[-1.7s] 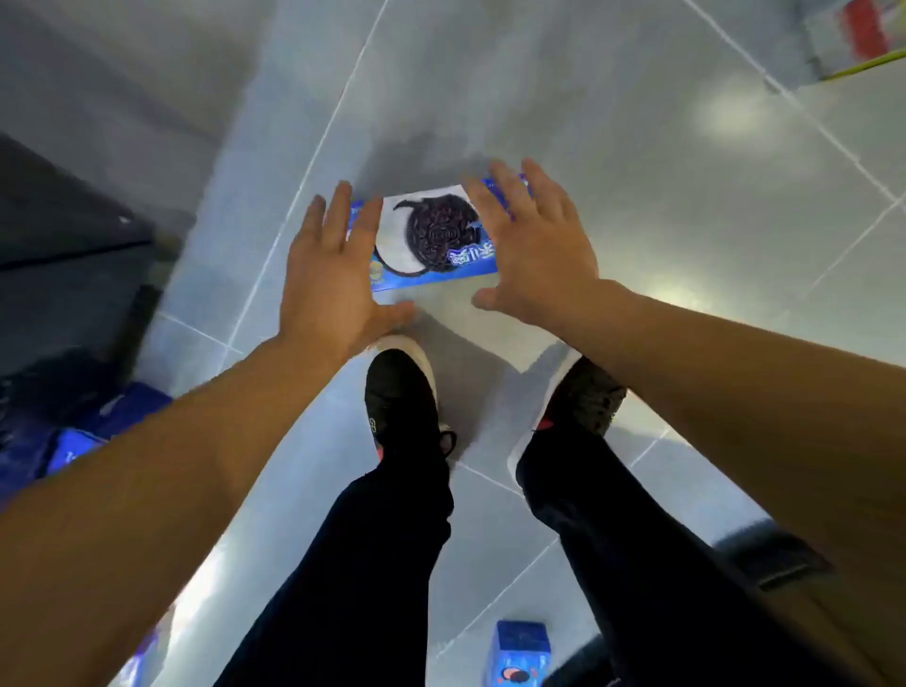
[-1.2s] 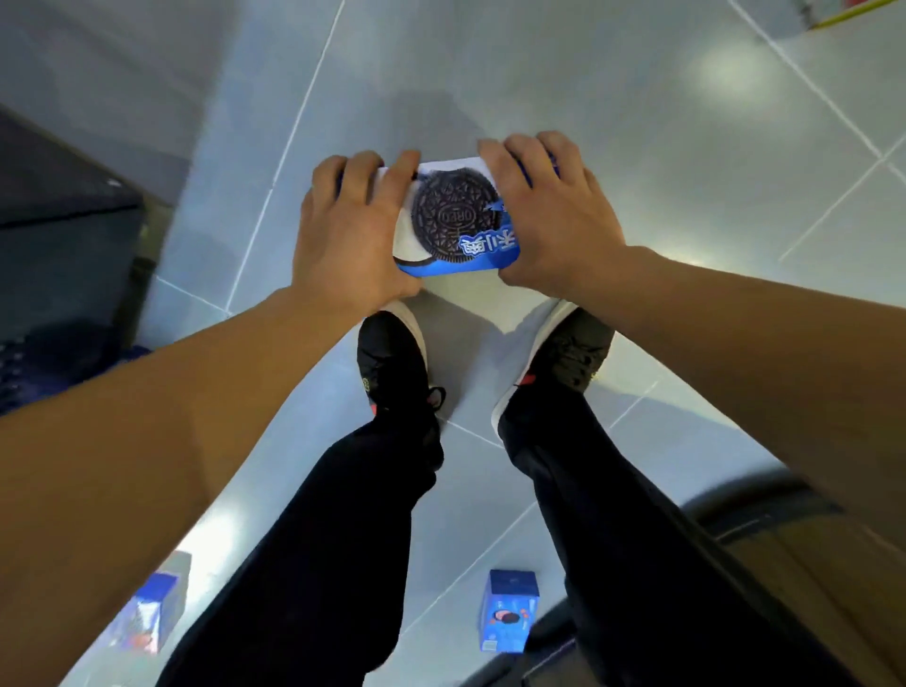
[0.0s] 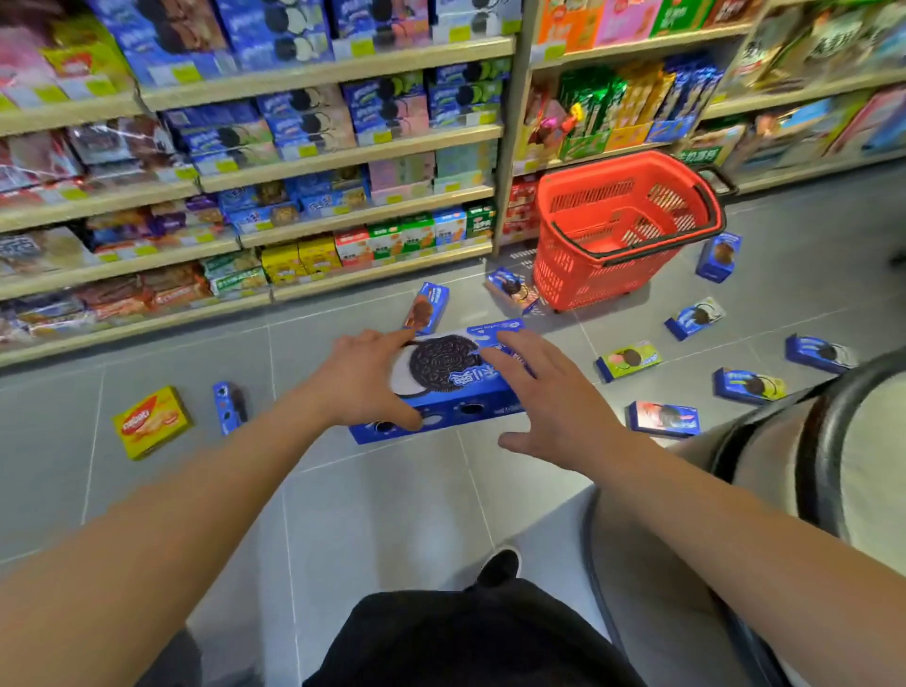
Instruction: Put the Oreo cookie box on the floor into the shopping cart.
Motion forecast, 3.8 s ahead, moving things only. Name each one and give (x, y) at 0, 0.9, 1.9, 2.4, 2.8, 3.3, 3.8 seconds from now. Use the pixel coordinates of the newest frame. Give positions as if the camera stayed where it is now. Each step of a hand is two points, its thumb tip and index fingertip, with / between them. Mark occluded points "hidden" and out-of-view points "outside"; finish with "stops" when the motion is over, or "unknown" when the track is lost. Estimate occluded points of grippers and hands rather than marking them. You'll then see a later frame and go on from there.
blue and white Oreo box: (439, 380) (627, 161) (644, 172) (625, 239) (633, 252) stops
left hand: (423, 425)/(417, 334) (594, 131)/(582, 119) (629, 159)/(623, 144) (614, 226)/(615, 212) (621, 238)/(627, 222) (624, 215)/(623, 211) (609, 201)/(603, 193)
right hand: (496, 439)/(486, 349) (669, 150)/(699, 132) (665, 172)/(686, 172) (632, 248)/(646, 252) (636, 260)/(650, 266) (621, 231)/(634, 236) (619, 234)/(629, 232)

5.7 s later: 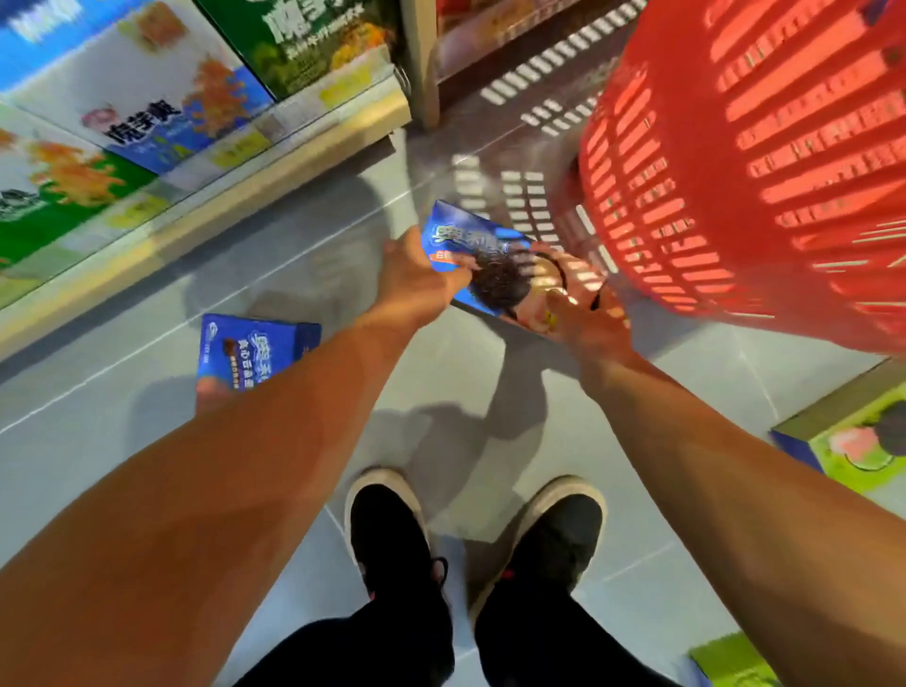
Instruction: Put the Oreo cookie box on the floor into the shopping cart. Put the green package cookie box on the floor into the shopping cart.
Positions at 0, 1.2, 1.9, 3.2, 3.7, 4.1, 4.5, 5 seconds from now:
blue and brown Oreo box: (503, 273) hidden hidden outside stops

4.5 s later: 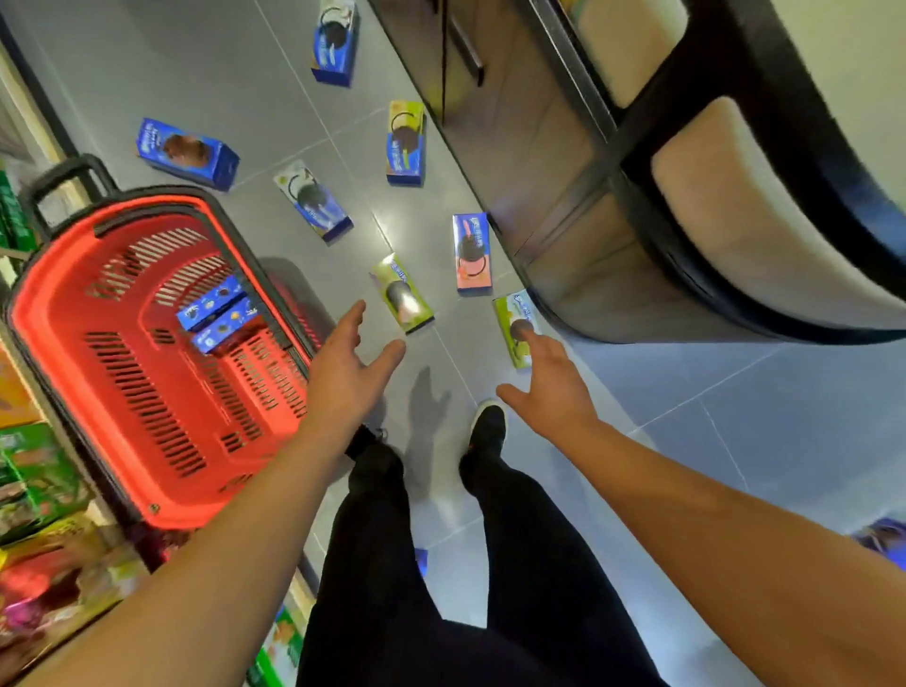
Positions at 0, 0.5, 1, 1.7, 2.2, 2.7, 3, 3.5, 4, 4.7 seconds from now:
green Oreo box with blue sides: (402, 293) (402, 293) (402, 293) (404, 290) (407, 261) (362, 229) (311, 288) (223, 501) (23, 523) (159, 385)
left hand: (403, 341)/(362, 300) (401, 316)/(369, 296) (409, 314)/(388, 314) (408, 312)/(407, 315) (405, 300)/(404, 293) (338, 280)/(314, 262) (241, 302)/(179, 250) (169, 576)/(53, 554) outside (136, 412)/(102, 407)
right hand: (496, 383)/(526, 328) (454, 326)/(475, 287) (434, 311)/(446, 289) (421, 309)/(421, 308) (423, 287)/(438, 302) (403, 260)/(416, 246) (357, 324)/(372, 258) (308, 470)/(233, 392) (44, 479)/(18, 371) (177, 372)/(207, 324)

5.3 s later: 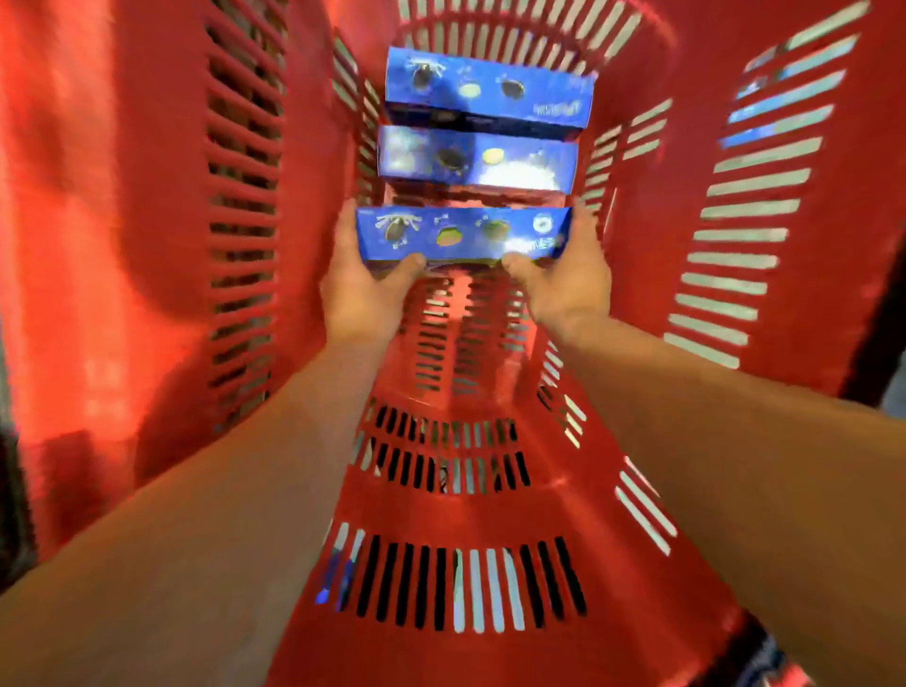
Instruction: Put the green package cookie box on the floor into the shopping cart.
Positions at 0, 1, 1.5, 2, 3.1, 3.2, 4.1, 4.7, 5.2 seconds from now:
green Oreo box with blue sides: (463, 235) (470, 204) stops
green and white matcha Oreo box: (765, 491) (765, 491) (765, 491) (765, 491) (765, 491) (765, 491) outside hidden hidden
left hand: (418, 262)/(354, 207) (523, 450)/(429, 265) unknown
right hand: (502, 259)/(550, 207) (555, 463)/(653, 341) unknown

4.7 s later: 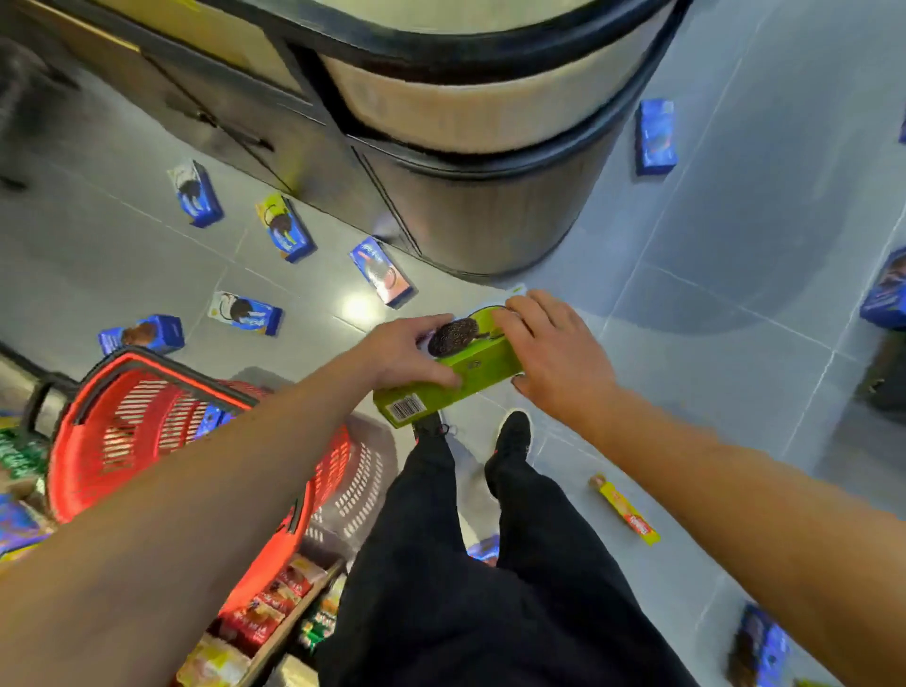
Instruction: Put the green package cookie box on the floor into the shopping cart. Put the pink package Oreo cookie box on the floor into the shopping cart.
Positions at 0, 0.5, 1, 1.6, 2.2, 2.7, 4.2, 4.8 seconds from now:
green and white matcha Oreo box: (456, 363) (247, 427) (79, 527) (109, 514) (227, 474) (264, 442) (195, 426) (195, 426)
left hand: (463, 383)/(457, 317) (174, 527)/(142, 470) outside (26, 587)/(17, 590) (201, 509)/(177, 520) (249, 472)/(227, 482) (241, 328)/(222, 329) (355, 305)/(344, 306)
right hand: (517, 381)/(500, 317) (278, 450)/(254, 391) (33, 542)/(5, 473) (61, 490)/(48, 458) (213, 458)/(207, 429) (260, 436)/(251, 411) (307, 288)/(310, 259) (380, 288)/(387, 271)

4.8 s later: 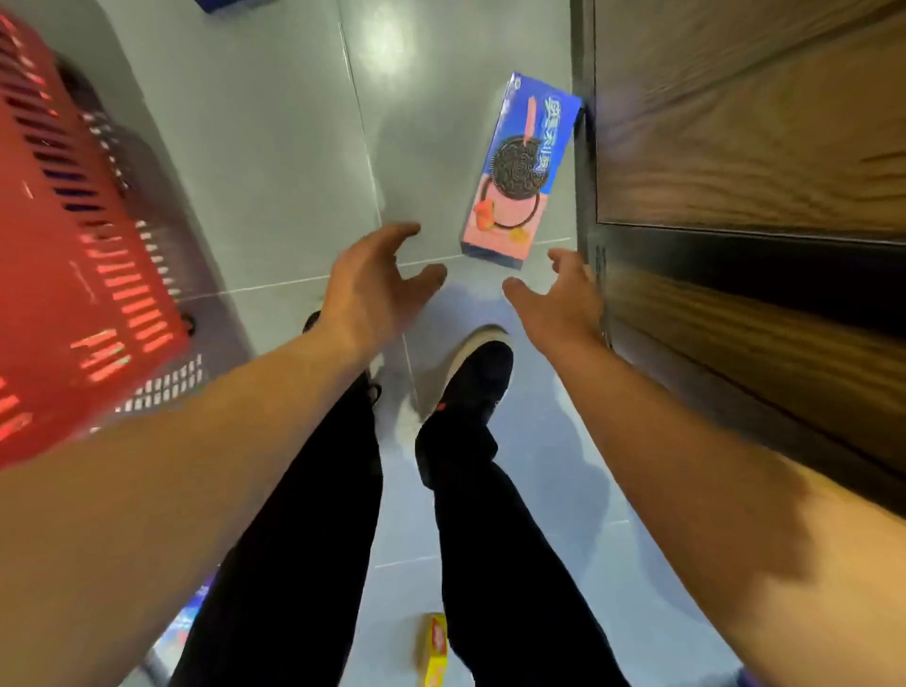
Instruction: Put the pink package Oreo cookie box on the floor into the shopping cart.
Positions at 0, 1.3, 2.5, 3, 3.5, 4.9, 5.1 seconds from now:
pink and blue Oreo box: (521, 169) hidden hidden hidden hidden outside outside
left hand: (440, 265)/(416, 223) outside unknown
right hand: (510, 276)/(548, 250) (130, 262)/(281, 338) unknown

